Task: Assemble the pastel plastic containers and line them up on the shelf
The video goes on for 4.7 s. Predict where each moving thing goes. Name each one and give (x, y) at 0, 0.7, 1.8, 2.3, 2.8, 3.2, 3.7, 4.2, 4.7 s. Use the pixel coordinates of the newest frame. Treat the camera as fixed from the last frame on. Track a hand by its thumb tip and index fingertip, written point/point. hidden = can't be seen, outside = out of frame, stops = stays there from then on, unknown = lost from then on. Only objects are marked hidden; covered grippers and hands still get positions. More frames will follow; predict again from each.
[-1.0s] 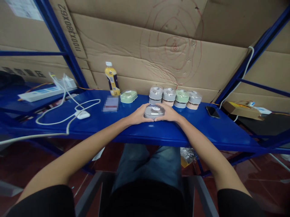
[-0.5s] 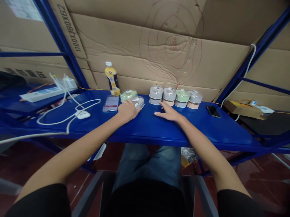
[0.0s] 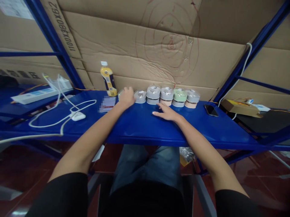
green plastic container: (124, 95) (128, 87) (155, 112) (151, 110) (154, 112) (155, 113) (138, 85) (140, 91) (141, 90)
left hand: (135, 97)/(131, 91) (131, 97)/(123, 84) (152, 117)/(154, 113) (149, 116)/(147, 98) (154, 122)/(152, 100) (155, 124)/(155, 103) (141, 92)/(129, 82) (144, 91)/(134, 87) (145, 91)/(135, 87)
right hand: (152, 114)/(153, 104) (153, 108)/(156, 100) (166, 99)/(167, 95) (158, 109)/(159, 99) (150, 118)/(149, 105) (149, 120)/(148, 107) (201, 91)/(202, 93) (195, 94)/(197, 97) (195, 94)/(196, 96)

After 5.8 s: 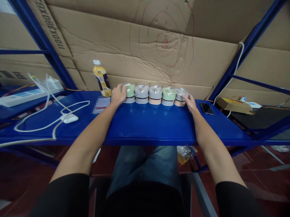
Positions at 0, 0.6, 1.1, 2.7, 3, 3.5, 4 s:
gray plastic container: (129, 99) (122, 99) stops
green plastic container: (129, 90) (123, 90) stops
gray plastic container: (142, 91) (136, 90) stops
peach plastic container: (155, 101) (149, 101) stops
gray plastic container: (181, 95) (177, 93) (156, 100) (141, 105) (153, 110) (152, 112) (172, 116)
peach plastic container: (180, 103) (173, 100) stops
left hand: (125, 87)/(125, 85) (118, 85)/(114, 86) (150, 108)/(148, 91) (140, 109)/(140, 101) (156, 119)/(153, 100) (155, 122)/(153, 104) (153, 121)/(150, 107)
right hand: (184, 94)/(185, 94) (172, 98)/(183, 90) (164, 109)/(161, 94) (166, 109)/(166, 100) (154, 117)/(152, 102) (151, 119)/(148, 105) (172, 124)/(174, 110)

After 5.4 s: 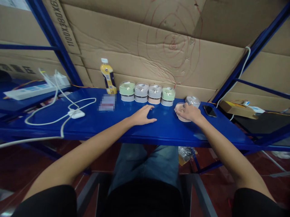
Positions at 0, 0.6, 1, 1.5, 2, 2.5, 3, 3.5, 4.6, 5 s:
green plastic container: (169, 93) (169, 93) (169, 93) (169, 93) (169, 93) (169, 93) (169, 93) (168, 93) (153, 112) (154, 112)
peach plastic container: (182, 112) (155, 114) (158, 113) (144, 106) (156, 111) (156, 114) (183, 109) (182, 101) stops
left hand: (157, 120)/(155, 109) (156, 124)/(156, 103) (156, 119)/(158, 115) (143, 110)/(142, 103) (155, 121)/(154, 100) (155, 124)/(155, 103) (154, 118)/(153, 107) (153, 118)/(154, 108) (152, 122)/(153, 104) (153, 119)/(154, 114)
right hand: (176, 110)/(185, 107) (153, 120)/(152, 105) (170, 108)/(172, 104) (169, 112)/(171, 104) (152, 118)/(150, 103) (154, 122)/(152, 107) (182, 114)/(186, 108) (166, 96)/(173, 92) (152, 123)/(150, 105) (168, 106)/(169, 98)

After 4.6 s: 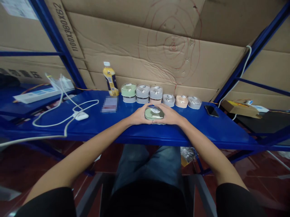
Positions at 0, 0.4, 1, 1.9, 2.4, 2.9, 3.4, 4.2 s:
green plastic container: (154, 113) (156, 113) (149, 109) (156, 114) (189, 86) (195, 96) stops
gray plastic container: (169, 100) (169, 100) (169, 100) (169, 100) (169, 100) (169, 100) (168, 102) (154, 113)
left hand: (154, 123)/(154, 104) (154, 119)/(156, 115) (148, 115)/(145, 100) (154, 124)/(153, 104) (151, 113)/(147, 100) (152, 115)/(148, 102) (152, 115)/(148, 103) (154, 124)/(153, 103)
right hand: (153, 123)/(151, 106) (169, 106)/(170, 98) (166, 110)/(166, 98) (157, 124)/(152, 107) (185, 91)/(196, 83) (192, 96)/(205, 93) (162, 108)/(166, 101) (151, 120)/(150, 104)

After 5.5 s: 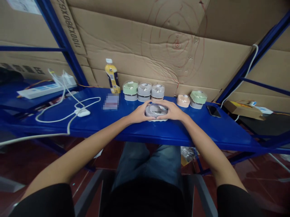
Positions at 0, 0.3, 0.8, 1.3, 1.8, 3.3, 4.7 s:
gray plastic container: (158, 91) (158, 91) (158, 91) (159, 91) (159, 92) (158, 113) (158, 112)
gray plastic container: (156, 110) (157, 111) (159, 112) (169, 100) stops
left hand: (156, 119)/(155, 101) (156, 122)/(156, 100) (155, 119)/(154, 102) (160, 100)/(164, 89) (160, 97)/(165, 90) (156, 122)/(158, 112) (157, 120)/(157, 105)
right hand: (157, 119)/(153, 103) (154, 119)/(151, 104) (159, 122)/(157, 106) (172, 105)/(174, 99) (171, 104)/(173, 102) (170, 103)/(172, 95) (158, 117)/(154, 104)

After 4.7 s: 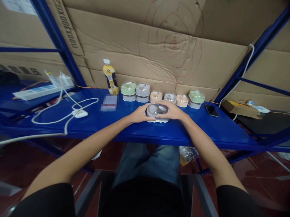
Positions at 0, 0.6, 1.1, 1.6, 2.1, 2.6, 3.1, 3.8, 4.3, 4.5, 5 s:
gray plastic container: (157, 112) (157, 112) (155, 112) (181, 92) (183, 93) stops
peach plastic container: (156, 97) (156, 97) (156, 97) (156, 97) (156, 97) (155, 96) (155, 108) (152, 111) (152, 107) (144, 103) (154, 110)
left hand: (156, 120)/(155, 105) (154, 122)/(154, 104) (153, 122)/(152, 106) (153, 119)/(151, 107) (149, 121)/(151, 115) (148, 118)/(150, 112) (151, 118)/(148, 101) (152, 117)/(155, 110) (149, 110)/(150, 110) (143, 105)/(142, 107) (154, 119)/(150, 101)
right hand: (156, 117)/(152, 104) (157, 121)/(152, 105) (156, 123)/(152, 105) (177, 100)/(185, 90) (178, 96)/(186, 92) (149, 103)/(153, 94) (149, 109)/(157, 102) (163, 110)/(162, 103) (166, 105)/(168, 98) (166, 106)/(169, 99) (154, 117)/(152, 103)

